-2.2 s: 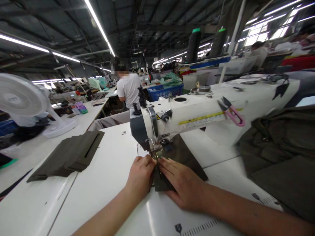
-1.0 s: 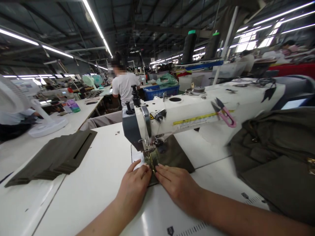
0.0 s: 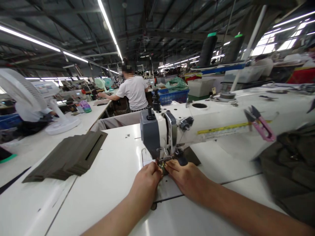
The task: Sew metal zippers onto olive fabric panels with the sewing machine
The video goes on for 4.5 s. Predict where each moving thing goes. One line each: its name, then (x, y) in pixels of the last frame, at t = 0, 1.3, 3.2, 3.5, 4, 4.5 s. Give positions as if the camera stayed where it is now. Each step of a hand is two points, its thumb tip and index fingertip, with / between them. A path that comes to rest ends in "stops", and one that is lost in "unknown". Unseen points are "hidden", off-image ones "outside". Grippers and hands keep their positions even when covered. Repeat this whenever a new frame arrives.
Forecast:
olive fabric panel with zipper and facing: (183, 158) (193, 162) (209, 200) (197, 201) (197, 203) (194, 200)
left hand: (159, 174)/(162, 177) (185, 204)/(181, 182) (186, 208)/(191, 207) (159, 177)/(163, 177) (161, 174)/(164, 178) (162, 171)/(163, 176)
right hand: (171, 171)/(164, 170) (193, 183)/(187, 183) (184, 147)/(185, 150) (173, 176)/(165, 171) (171, 174)/(165, 173) (171, 170)/(166, 171)

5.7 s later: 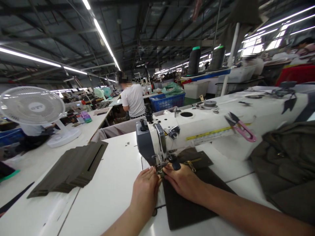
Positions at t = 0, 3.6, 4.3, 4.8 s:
right hand: (168, 176)/(163, 176) outside unknown

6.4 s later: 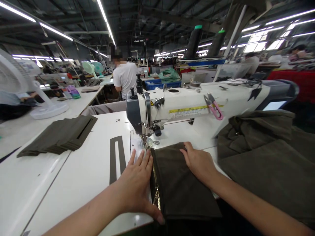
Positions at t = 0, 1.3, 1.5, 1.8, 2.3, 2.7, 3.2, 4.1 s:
olive fabric panel with gold zipper: (181, 182) (177, 175) (177, 177) (177, 176) (181, 181) (179, 174) (176, 165) (177, 172)
slotted olive facing strip: (117, 161) (120, 199) (129, 189) (129, 186) (156, 185) (156, 181) (152, 170) (155, 179)
left hand: (164, 216)/(154, 157) (110, 215)/(124, 188) (113, 193)/(127, 178) (115, 170)/(126, 161) (145, 167)/(153, 162) (147, 166)/(151, 163) (144, 168)/(153, 158) (146, 166)/(153, 161)
right hand: (184, 149)/(185, 145) (156, 210)/(147, 190) (155, 188)/(152, 192) (157, 168)/(150, 158) (160, 168)/(149, 161) (156, 166)/(149, 152) (155, 165)/(150, 151) (161, 172)/(148, 157)

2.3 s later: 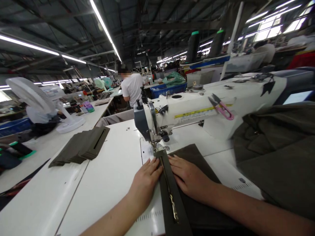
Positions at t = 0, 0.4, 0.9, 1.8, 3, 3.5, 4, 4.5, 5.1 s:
olive fabric panel with gold zipper: (196, 187) (194, 179) (190, 170) (191, 178) (185, 169) (186, 169) (182, 161) (184, 163) (183, 159)
slotted olive facing strip: (170, 191) (167, 193) (155, 185) (168, 189) (169, 183) (168, 182) (164, 169) (163, 161) (162, 159)
left hand: (157, 172)/(165, 167) (159, 172)/(163, 168) (156, 173)/(165, 164) (158, 172)/(165, 167) (156, 160)/(160, 157) (157, 160)/(161, 155) (154, 167)/(162, 161) (154, 173)/(162, 165) (155, 172)/(163, 167)
right hand: (173, 174)/(161, 166) (168, 172)/(160, 158) (167, 170)/(160, 156) (174, 178)/(159, 162) (170, 167)/(158, 153) (169, 165)/(157, 153) (169, 191)/(167, 185) (169, 189)/(160, 184) (170, 187)/(163, 186)

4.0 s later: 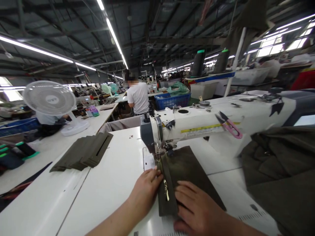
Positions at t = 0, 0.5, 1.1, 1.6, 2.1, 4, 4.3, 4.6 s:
olive fabric panel with gold zipper: (187, 177) (189, 180) (188, 175) (183, 164) (180, 159) stops
slotted olive facing strip: (166, 184) (166, 178) (166, 175) (164, 165) (162, 160) (163, 161) (163, 163) (164, 167)
left hand: (157, 181)/(165, 175) (156, 188)/(165, 180) (158, 187)/(166, 182) (155, 172)/(162, 170) (154, 173)/(161, 170) (162, 179)/(163, 184) (164, 186)/(161, 189) (159, 186)/(164, 179)
right hand: (173, 212)/(170, 203) (173, 209)/(163, 201) (174, 206)/(166, 204) (168, 185)/(164, 186) (166, 178)/(163, 175) (164, 153)/(168, 156) (167, 155)/(168, 158) (175, 179)/(166, 175)

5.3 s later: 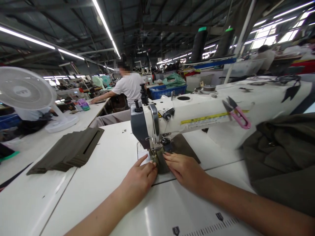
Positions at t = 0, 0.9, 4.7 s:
olive fabric panel with gold zipper: (176, 151) (173, 150) (192, 180)
slotted olive facing strip: (159, 159) (157, 156) (176, 156)
left hand: (154, 172)/(159, 172) (152, 162)/(153, 163) (152, 169)/(155, 164)
right hand: (170, 165)/(160, 164) (166, 156)/(164, 162) (178, 145)/(181, 146)

